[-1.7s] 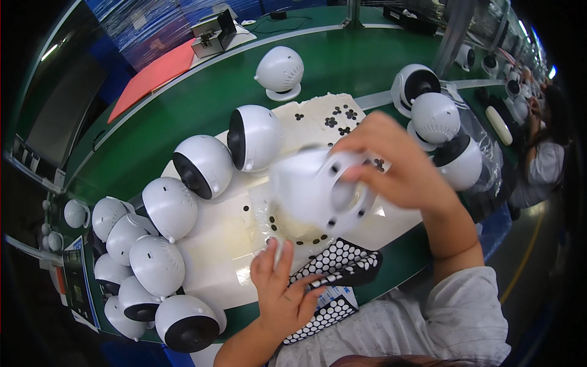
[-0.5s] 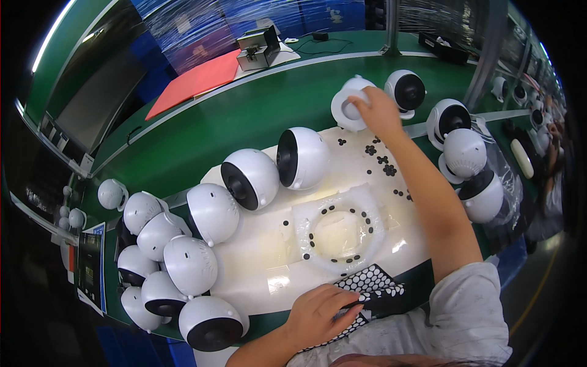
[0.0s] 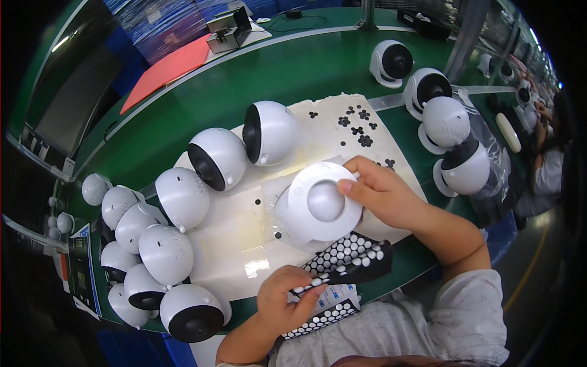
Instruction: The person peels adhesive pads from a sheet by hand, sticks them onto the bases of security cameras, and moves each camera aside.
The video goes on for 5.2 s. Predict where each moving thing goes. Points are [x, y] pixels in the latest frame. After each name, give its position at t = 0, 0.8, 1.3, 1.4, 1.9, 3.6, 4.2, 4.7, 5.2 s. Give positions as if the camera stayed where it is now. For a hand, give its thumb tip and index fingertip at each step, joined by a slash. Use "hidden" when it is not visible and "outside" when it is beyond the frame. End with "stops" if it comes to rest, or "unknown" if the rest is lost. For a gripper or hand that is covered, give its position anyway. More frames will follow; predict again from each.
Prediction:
white dome security camera: [317, 204] [317, 203] [317, 203] [317, 203] [317, 203] [320, 209] [319, 216] [307, 210] [313, 208]
black adhesive pad sheet with white dots: [347, 261] [318, 265] [316, 266] [315, 263] [315, 263] [346, 269] [347, 267] stops
left hand: [324, 287]/[306, 278] [306, 282]/[293, 279] [305, 280]/[293, 278] [305, 280]/[293, 278] [304, 280]/[292, 275] [315, 285]/[317, 273] [314, 283]/[318, 272] [317, 280]/[320, 272] [319, 276]/[320, 270]
right hand: [342, 184]/[337, 185] [355, 265]/[346, 260] [350, 260]/[347, 253] [352, 263]/[348, 256] [354, 270]/[345, 265] [341, 183]/[324, 132] [348, 186]/[337, 150] [321, 206]/[297, 178] [345, 222]/[334, 215]

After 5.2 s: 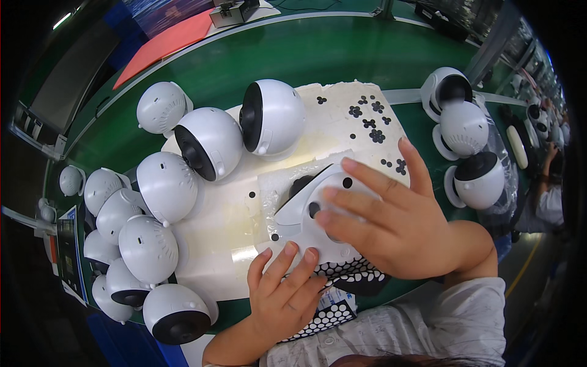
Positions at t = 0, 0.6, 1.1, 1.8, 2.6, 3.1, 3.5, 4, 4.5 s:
right hand: [356, 231]/[345, 225] [355, 249]/[359, 242] [353, 252]/[358, 234] [378, 222]/[380, 216] [379, 238]/[376, 222] [380, 231]/[384, 223] [375, 225]/[377, 220] [378, 237]/[374, 220] [360, 222]/[349, 187]

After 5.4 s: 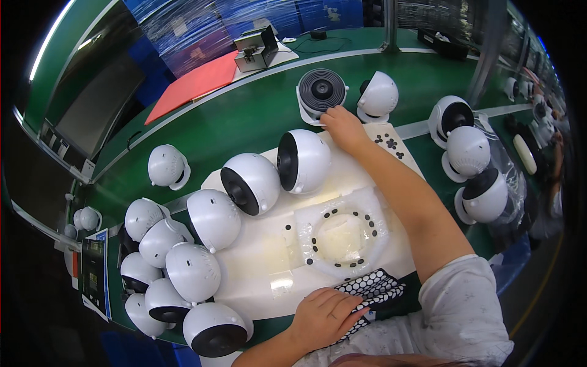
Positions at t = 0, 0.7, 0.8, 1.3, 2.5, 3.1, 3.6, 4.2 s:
white dome security camera: [321, 95] [340, 97] stops
white dome security camera: [377, 95] [381, 120] [374, 149] [350, 235] stops
black adhesive pad sheet with white dots: [369, 290] [371, 292] [373, 293] [360, 285] [337, 298] [341, 295] [335, 298] [369, 285]
left hand: [363, 309]/[359, 297] [353, 322]/[365, 304] [352, 326]/[366, 306] [335, 304]/[324, 301] [338, 306]/[327, 306] [336, 304]/[332, 294] [340, 307]/[337, 298] [342, 307]/[345, 296]
right hand: [327, 125]/[326, 122] [389, 105]/[394, 100] [388, 121]/[387, 120] [377, 238]/[379, 204] [365, 308]/[352, 308] [374, 311]/[355, 313] [360, 325]/[348, 334] [374, 214]/[363, 161]

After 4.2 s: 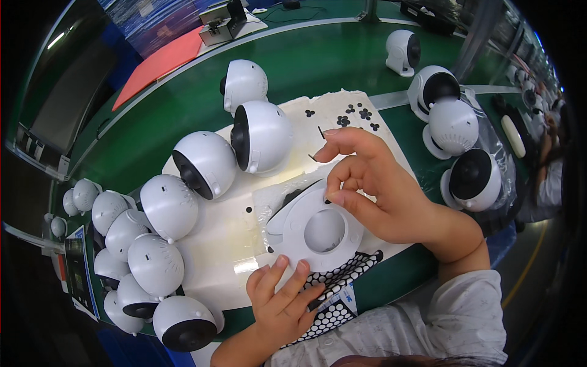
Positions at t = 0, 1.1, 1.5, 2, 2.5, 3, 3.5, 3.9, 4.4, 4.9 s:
white dome security camera: [314, 225] [303, 229] [297, 228] [311, 224] stops
right hand: [341, 198]/[324, 134] [320, 222]/[291, 189] [318, 226]/[285, 196] [345, 250]/[343, 242] [339, 260]/[341, 256] [347, 276]/[341, 261] [361, 250]/[359, 246] [364, 236]/[363, 230] [368, 244]/[360, 229] [353, 231]/[335, 201]

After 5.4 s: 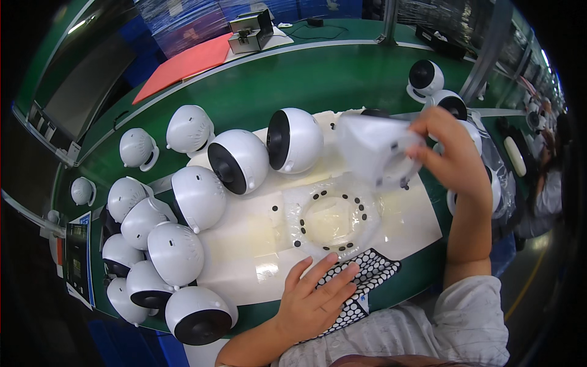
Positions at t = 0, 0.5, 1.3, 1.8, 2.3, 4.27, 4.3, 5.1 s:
white dome security camera: [378, 149] [358, 82] [456, 85] stops
white dome security camera: [294, 140] [294, 140] [205, 96] [166, 175] stops
white dome security camera: [190, 129] [190, 129] [190, 129] [190, 129] [253, 103] [343, 220] stops
black adhesive pad sheet with white dots: [363, 275] [367, 276] [354, 278] [309, 278] [357, 273] [332, 281] [332, 281] [332, 275]
left hand: [344, 293]/[351, 285] [335, 300]/[357, 285] [352, 300]/[361, 288] [348, 297]/[357, 287] [349, 303]/[359, 288] [345, 303]/[323, 291] [345, 303]/[323, 291] [343, 298]/[328, 294]
right hand: [404, 153]/[404, 134] [359, 109]/[359, 108] [210, 121]/[225, 54] [157, 177]/[168, 144] [266, 122]/[258, 127] [360, 289]/[351, 279] [361, 289]/[352, 280] [354, 308]/[332, 314]

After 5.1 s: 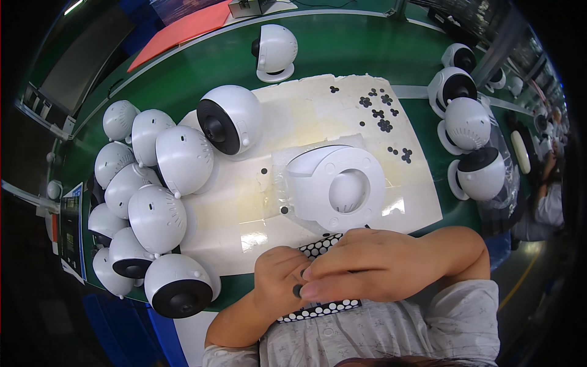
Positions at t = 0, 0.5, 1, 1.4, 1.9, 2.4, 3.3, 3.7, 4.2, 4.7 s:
black adhesive pad sheet with white dots: [318, 250] [348, 251] [351, 250] [350, 249] [352, 251] [353, 252] [339, 248] [340, 245] [330, 254] [357, 250]
left hand: [330, 276]/[314, 270] [335, 280]/[314, 266] [331, 273]/[310, 259] [331, 270]/[312, 260] [332, 271]/[320, 260] [332, 271]/[321, 259] [334, 262]/[322, 254] [332, 261]/[315, 259] [335, 265]/[329, 257] [329, 261]/[320, 255]
right hand: [340, 290]/[314, 297] [378, 178]/[379, 133] [378, 170]/[379, 119] [379, 189]/[376, 156] [347, 176]/[347, 124] [343, 178]/[341, 138] [345, 224]/[347, 219] [354, 241]/[358, 217] [350, 265]/[341, 239] [383, 221]/[381, 215]

